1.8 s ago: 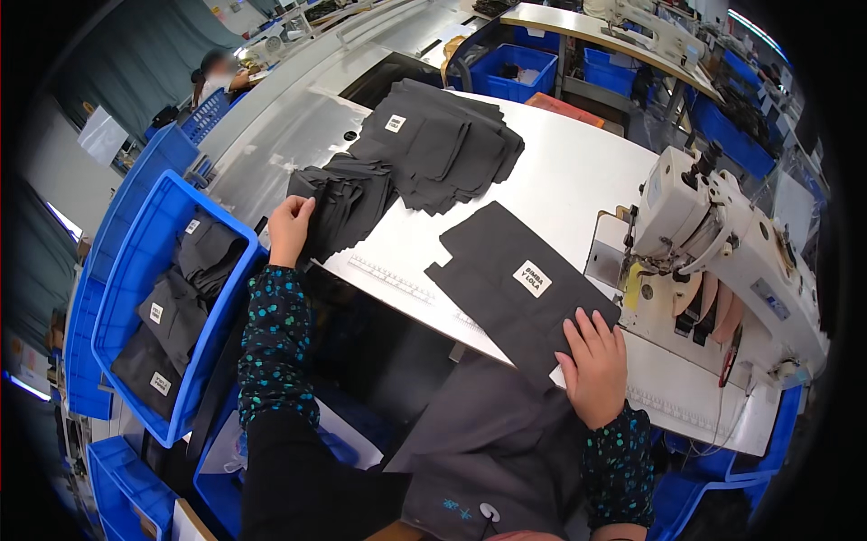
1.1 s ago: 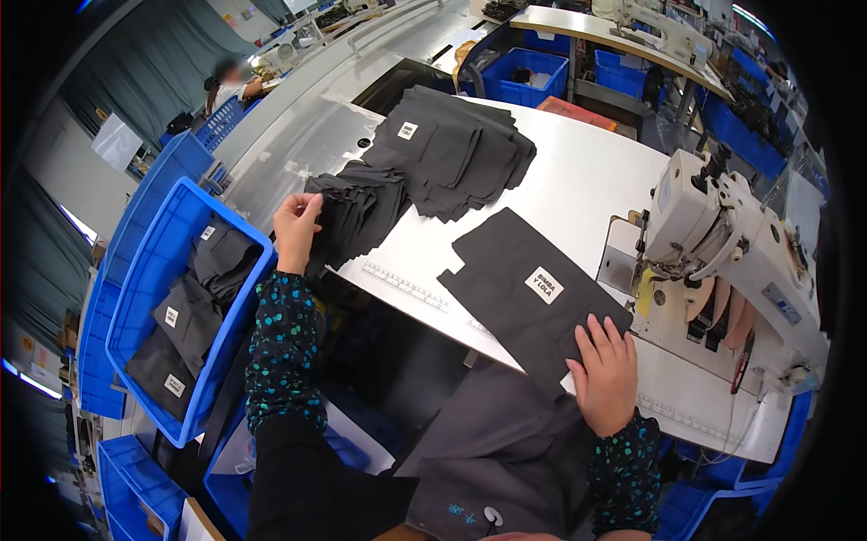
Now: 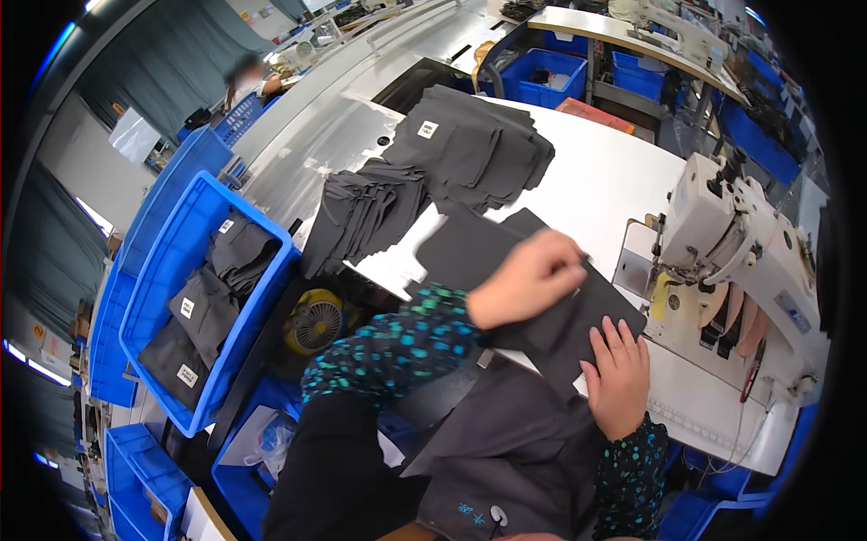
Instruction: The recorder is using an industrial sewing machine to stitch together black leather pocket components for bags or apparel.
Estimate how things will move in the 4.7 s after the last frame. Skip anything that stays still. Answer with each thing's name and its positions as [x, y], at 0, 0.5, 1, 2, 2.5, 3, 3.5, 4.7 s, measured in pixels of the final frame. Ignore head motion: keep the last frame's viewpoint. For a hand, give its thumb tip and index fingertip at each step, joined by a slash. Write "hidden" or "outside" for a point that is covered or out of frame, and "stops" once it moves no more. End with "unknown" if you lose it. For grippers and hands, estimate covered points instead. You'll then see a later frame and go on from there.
dark fabric panel with white logo patch: [580, 325] [619, 310] [604, 335] hidden hidden hidden hidden hidden
plain dark fabric panel: [488, 270] [544, 303] [552, 313] [570, 318] [570, 316] [568, 318] [568, 313] [562, 305]
left hand: [580, 276]/[571, 270] [599, 312]/[597, 298] [595, 309]/[591, 298] [627, 294]/[625, 286] [631, 320]/[631, 307] [623, 301]/[624, 295] [625, 289]/[623, 285] [625, 292]/[623, 290]
right hand: [585, 366]/[596, 334] [575, 367]/[584, 339] [527, 454]/[529, 415] [630, 316]/[631, 316] [634, 321]/[633, 319] [635, 317]/[632, 319] [623, 329]/[620, 340] [633, 348]/[633, 328]

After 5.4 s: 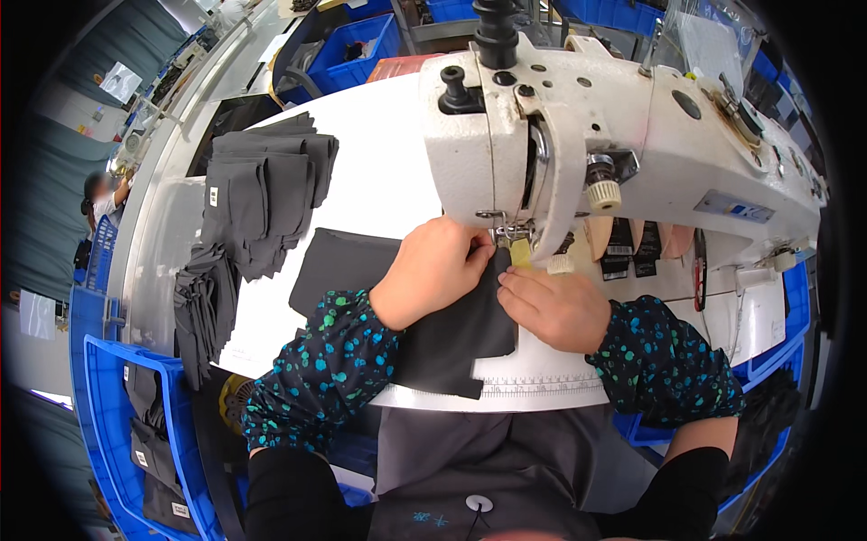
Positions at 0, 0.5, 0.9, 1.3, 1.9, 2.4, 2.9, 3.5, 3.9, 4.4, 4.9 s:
plain dark fabric panel: [409, 314] [410, 303] [410, 295] [410, 291] [391, 288] [385, 272] [392, 267] stops
black care label: hidden hidden hidden hidden hidden hidden [611, 248] [501, 324] [488, 302] [504, 329] [491, 301]
black care label: hidden hidden hidden hidden hidden hidden hidden hidden [644, 247] [550, 289] [509, 285]
left hand: [483, 247]/[478, 247] [486, 233]/[485, 227] [486, 229]/[485, 221] [467, 245]/[459, 222] [470, 311]/[493, 283] [467, 286]/[489, 263] [470, 277]/[496, 254] [516, 312]/[525, 316] [503, 285]/[506, 291] [517, 307]/[524, 311] [483, 289]/[495, 250]
right hand: [520, 311]/[507, 294] [521, 298]/[506, 280] [521, 293]/[506, 276] [513, 337]/[502, 318] [508, 351]/[498, 330] [506, 320]/[510, 313] [626, 266]/[627, 253] [531, 375]/[522, 368] [651, 257]/[649, 243] [559, 337]/[560, 327] [509, 294]/[508, 279]

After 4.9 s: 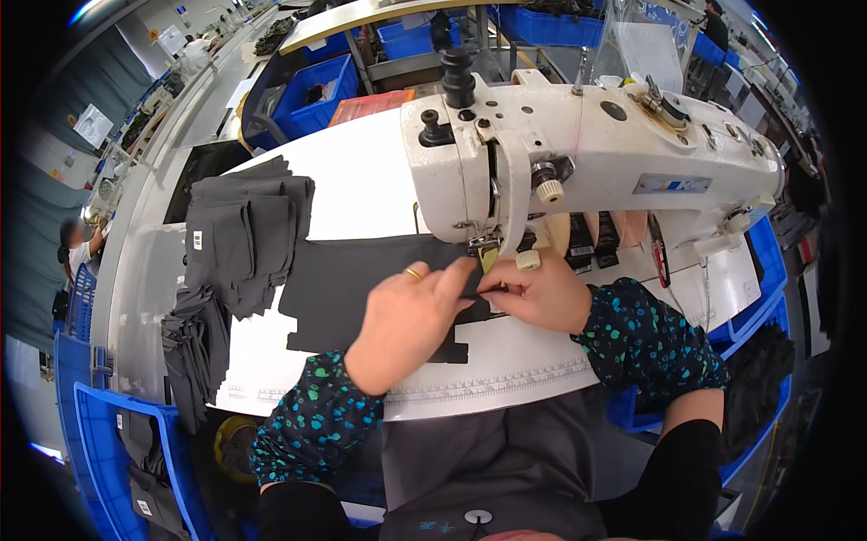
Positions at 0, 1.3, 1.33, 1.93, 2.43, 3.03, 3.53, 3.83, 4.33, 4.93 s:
plain dark fabric panel: [373, 291] [375, 297] [375, 296] [373, 293] [382, 294] [366, 282] [357, 277] [353, 274] [354, 273] [339, 267]
black care label: [470, 311] hidden hidden [471, 309] [506, 396] [468, 287] [462, 286] [461, 279] [462, 278] [452, 282]
left hand: [461, 301]/[468, 264] [461, 297]/[458, 281] [464, 298]/[461, 283] [458, 301]/[450, 295] [498, 390]/[494, 383] [454, 287]/[447, 284] [448, 273]/[442, 273] [449, 272]/[444, 271] [450, 270]/[446, 271] [446, 266]/[429, 254]
right hand: [486, 303]/[483, 290] [496, 300]/[495, 290] [496, 301]/[494, 291] [484, 311]/[487, 302] [488, 318]/[491, 309] [486, 344]/[483, 323] [478, 353]/[478, 325] [478, 353]/[481, 326] [485, 323]/[486, 308] [483, 309]/[475, 287]

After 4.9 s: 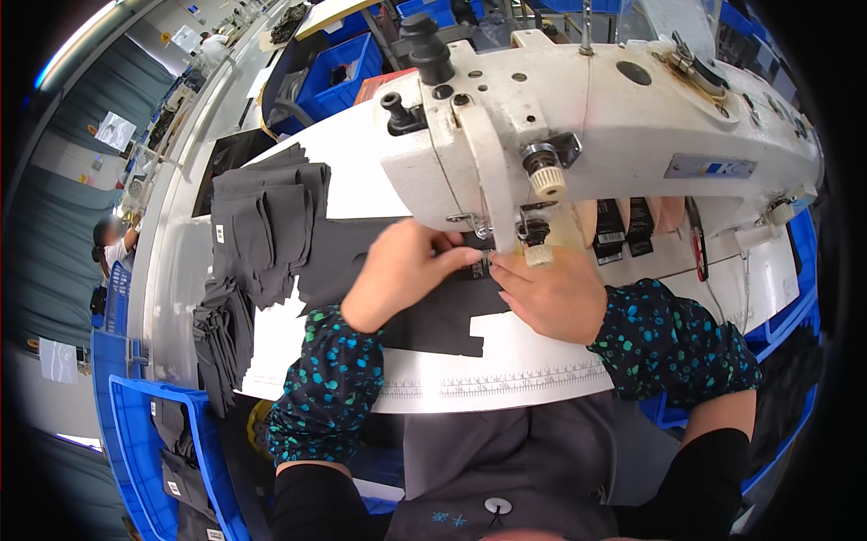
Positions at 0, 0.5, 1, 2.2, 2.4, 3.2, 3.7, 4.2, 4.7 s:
plain dark fabric panel: [355, 254] [328, 234] [342, 222] [391, 287] [393, 285] [390, 279] [392, 270] [389, 264] [382, 244]
black care label: [473, 268] [453, 266] [456, 266] hidden hidden hidden hidden hidden hidden
left hand: [467, 251]/[450, 238] [408, 217]/[416, 205] [430, 237]/[438, 210] [460, 300]/[480, 274] [460, 300]/[483, 274] [472, 297]/[492, 269] [470, 301]/[486, 281] [460, 289]/[487, 272] [452, 255]/[476, 241]
right hand: [506, 297]/[497, 273] [505, 297]/[494, 273] [507, 296]/[495, 274] [506, 303]/[500, 273] [506, 300]/[507, 280] [523, 290]/[504, 272] [528, 281]/[505, 262] [526, 291]/[508, 277] [522, 275]/[539, 265]

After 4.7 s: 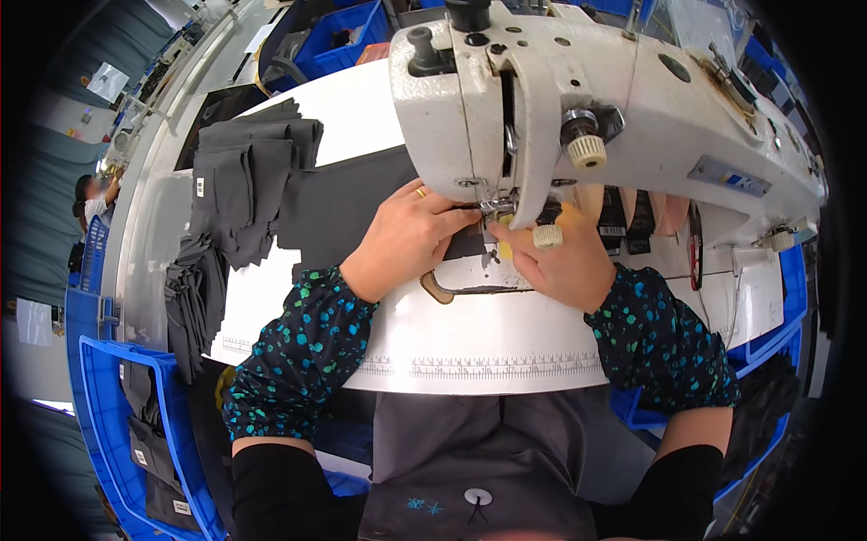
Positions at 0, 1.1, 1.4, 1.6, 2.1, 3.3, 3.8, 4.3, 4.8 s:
plain dark fabric panel: [373, 210] [391, 322] [408, 324] [417, 323] [419, 325] [424, 321] [432, 313] [432, 316] [426, 316]
left hand: [445, 229]/[471, 217] [426, 252]/[414, 222] [445, 260]/[436, 236] [455, 263]/[441, 239] [453, 252]/[445, 219] [442, 234]/[432, 212] [448, 220]/[438, 197] [437, 229]/[425, 189] [450, 414]/[461, 403]
right hand: [514, 259]/[532, 250] [488, 311]/[481, 291] [493, 309]/[484, 297] [498, 325]/[483, 312] [495, 333]/[483, 318] [495, 320]/[484, 307] [503, 306]/[496, 295] [502, 320]/[492, 302] [498, 426]/[493, 414]

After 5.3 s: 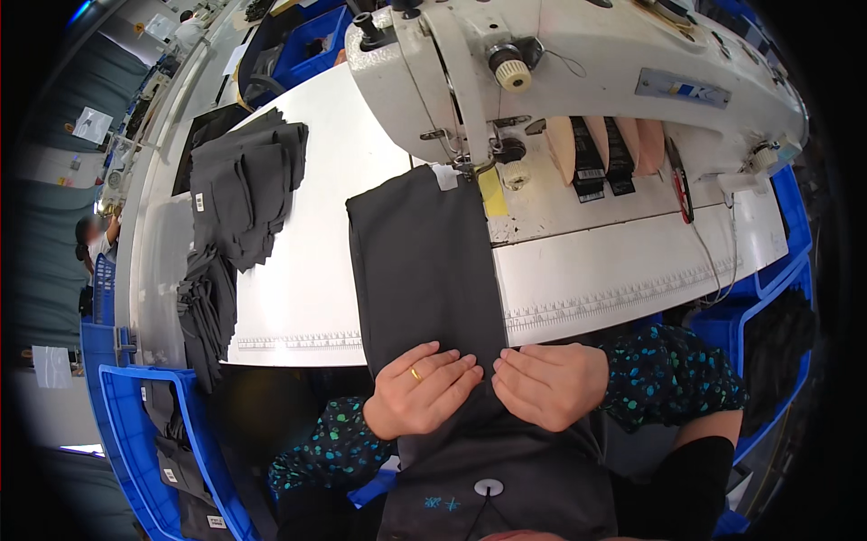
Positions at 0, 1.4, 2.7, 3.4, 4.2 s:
plain dark fabric panel: [427, 287] [430, 263] [416, 216] [398, 173] [386, 254]
left hand: [469, 380]/[471, 368] [437, 150]/[437, 141] [453, 167]/[457, 141] [438, 148]/[441, 118] [389, 206]/[357, 208]
right hand: [515, 390]/[507, 377] [512, 333]/[502, 324] [490, 256]/[482, 231] [487, 233]/[482, 198] [493, 304]/[464, 263]

